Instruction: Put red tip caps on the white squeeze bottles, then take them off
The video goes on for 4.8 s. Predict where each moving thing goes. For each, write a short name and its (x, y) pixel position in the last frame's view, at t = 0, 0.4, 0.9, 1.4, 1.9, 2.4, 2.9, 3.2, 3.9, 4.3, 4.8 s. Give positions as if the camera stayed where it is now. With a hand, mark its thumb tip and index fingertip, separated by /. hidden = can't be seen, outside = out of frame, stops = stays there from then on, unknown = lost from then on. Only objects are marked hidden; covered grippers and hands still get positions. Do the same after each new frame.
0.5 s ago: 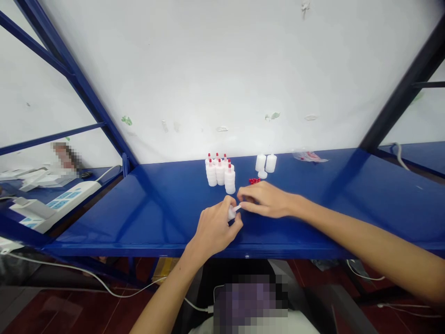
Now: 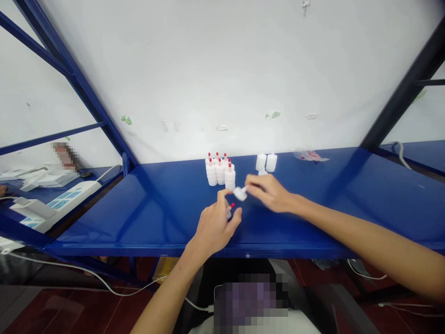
white nozzle cap: (241, 193) (263, 170) (263, 173) (263, 173) hidden hidden hidden hidden hidden hidden hidden
white nozzle cap: (229, 212) (227, 208) (228, 210) (233, 213) (229, 211) (232, 213) (233, 213) (234, 213) (234, 211) (252, 170) (262, 168)
red tip cap: (232, 206) (232, 201) (235, 200) (250, 189) (262, 181) (262, 180) (263, 179) (260, 179) hidden hidden hidden
left hand: (237, 208)/(233, 198) (234, 204)/(232, 215) (235, 208)/(234, 214) (237, 213)/(237, 216) (233, 210)/(234, 212) (236, 212)/(236, 216) (237, 213)/(236, 216) (238, 214)/(237, 215) (238, 213)/(238, 208) (236, 209)/(235, 208) (239, 208)/(239, 206)
right hand: (247, 185)/(251, 193) (269, 162)/(269, 168) (240, 195)/(245, 197) (236, 208)/(246, 215) (264, 180)/(271, 184) (266, 184)/(266, 184) (266, 182)/(263, 180) (263, 182)/(262, 180) (248, 187)/(253, 189) (259, 169)/(260, 174) (266, 162)/(267, 165)

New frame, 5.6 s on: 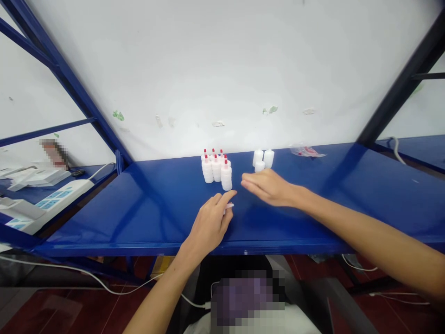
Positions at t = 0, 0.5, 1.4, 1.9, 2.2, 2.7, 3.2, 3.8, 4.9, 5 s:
red tip cap: (247, 186) (254, 179) (254, 180) (253, 180) (252, 180) (250, 175) (250, 175) (248, 177) hidden hidden
left hand: (230, 206)/(236, 199) (235, 208)/(230, 216) (235, 209)/(231, 216) (235, 209)/(231, 217) (235, 209)/(231, 217) (235, 209)/(232, 217) (236, 209)/(232, 216) (235, 209)/(232, 217) (236, 208)/(233, 211) (236, 207)/(234, 211)
right hand: (242, 184)/(251, 192) (256, 183)/(261, 185) (258, 182)/(255, 183) (258, 185)/(257, 188) (259, 186)/(254, 187) (255, 175)/(248, 178) (254, 175)/(248, 177) (251, 179)/(248, 180) (238, 202)/(239, 204) (237, 202)/(238, 205)

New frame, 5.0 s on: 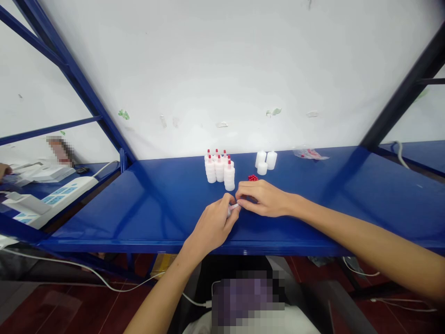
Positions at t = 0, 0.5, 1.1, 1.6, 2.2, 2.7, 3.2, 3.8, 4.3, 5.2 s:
white nozzle cap: (232, 209) (232, 209) (263, 155) (261, 163) (262, 165) hidden hidden hidden hidden hidden
white nozzle cap: hidden hidden (230, 211) (230, 209) (232, 206) (234, 209) (235, 210) (234, 200) (262, 157) (263, 159)
white nozzle cap: (229, 170) (229, 170) (229, 170) (229, 170) (229, 170) (229, 170) (229, 170) (229, 170) (229, 170) (230, 200)
red tip cap: hidden hidden (234, 206) (232, 202) (245, 189) (254, 179) (251, 182) hidden hidden hidden
red tip cap: (229, 161) (229, 161) (229, 161) (229, 161) (229, 161) (229, 161) (229, 161) (229, 161) (229, 161) (239, 194)
left hand: (239, 207)/(236, 211) (239, 209)/(238, 208) (236, 208)/(238, 215) (233, 209)/(233, 212) (238, 207)/(237, 207) (242, 211)/(238, 205) (243, 212)/(239, 208) (241, 208)/(235, 190) (234, 170)/(224, 164) (239, 200)/(240, 199)
right hand: (240, 202)/(241, 205) (237, 207)/(242, 210) (270, 152)/(270, 154) (263, 159)/(267, 160) (236, 201)/(246, 207) (258, 182)/(261, 183) (254, 187)/(258, 185) (241, 192)/(247, 199) (270, 152)/(271, 157) (240, 198)/(243, 199)

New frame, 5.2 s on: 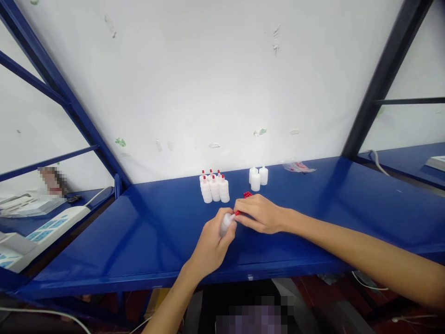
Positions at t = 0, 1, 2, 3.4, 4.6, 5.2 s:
white nozzle cap: (227, 221) (229, 226) (230, 227) (235, 221) (267, 190) (267, 190)
red tip cap: (236, 213) hidden (251, 198) hidden hidden hidden
red tip cap: hidden hidden hidden hidden (235, 224) (246, 196)
left hand: (236, 220)/(238, 219) (231, 228)/(234, 222) (234, 230)/(233, 221) (237, 229)/(233, 216) (234, 231)/(231, 235) (231, 230)/(233, 228)
right hand: (237, 218)/(241, 219) (234, 215)/(245, 222) (257, 204)/(253, 203) (240, 216)/(243, 218) (234, 230)/(239, 231) (246, 197)/(259, 204)

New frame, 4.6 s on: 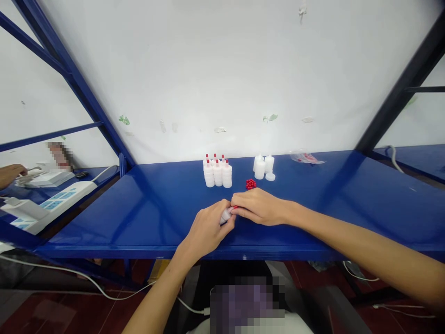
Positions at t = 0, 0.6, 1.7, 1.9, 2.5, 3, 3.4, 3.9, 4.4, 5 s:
white nozzle cap: (226, 215) (226, 212) (229, 214) (228, 214) (268, 166) (270, 173) stops
white nozzle cap: hidden hidden hidden hidden hidden (220, 212) (220, 206) (228, 212) (228, 216) (227, 221)
red tip cap: (234, 208) (248, 182) (248, 187) hidden hidden hidden hidden hidden hidden hidden
red tip cap: hidden hidden hidden hidden (228, 210) (225, 208) (224, 199) hidden hidden hidden
left hand: (233, 215)/(230, 218) (230, 213)/(232, 212) (236, 216)/(234, 210) (234, 217)/(232, 211) (225, 207)/(224, 223) (220, 213)/(222, 220) (225, 208)/(227, 208) (233, 213)/(233, 216) (234, 213)/(234, 215) (232, 220)/(228, 227)
right hand: (233, 213)/(238, 215) (248, 183)/(260, 191) (246, 193)/(253, 196) (233, 213)/(241, 215) (273, 161)/(276, 169) (273, 166)/(277, 172) (247, 185)/(248, 186) (233, 206)/(241, 213) (232, 203)/(248, 212) (236, 220)/(251, 221)

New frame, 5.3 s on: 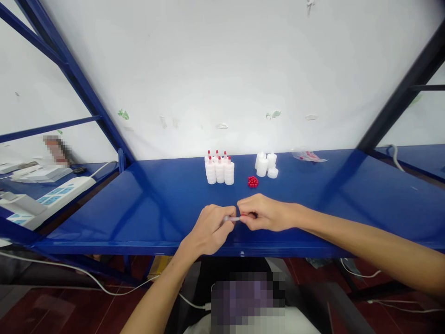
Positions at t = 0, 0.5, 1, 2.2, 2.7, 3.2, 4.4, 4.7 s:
white nozzle cap: (230, 219) (231, 216) (232, 216) (261, 159) (272, 167) stops
red tip cap: (244, 217) (259, 183) (258, 183) hidden hidden hidden hidden hidden
red tip cap: hidden hidden hidden (234, 208) (233, 201) (238, 201) (253, 187) (253, 187)
left hand: (233, 221)/(229, 228) (232, 218)/(230, 223) (234, 217)/(231, 223) (243, 212)/(233, 214) (235, 207)/(231, 215) (241, 211)/(236, 214) (242, 214)/(240, 215) (242, 214)/(240, 215)
right hand: (242, 219)/(257, 218) (259, 184)/(267, 188) (261, 186)/(268, 190) (266, 164)/(267, 171) (275, 162)/(279, 167) (239, 207)/(240, 206) (256, 190)/(259, 192) (256, 191)/(259, 192)

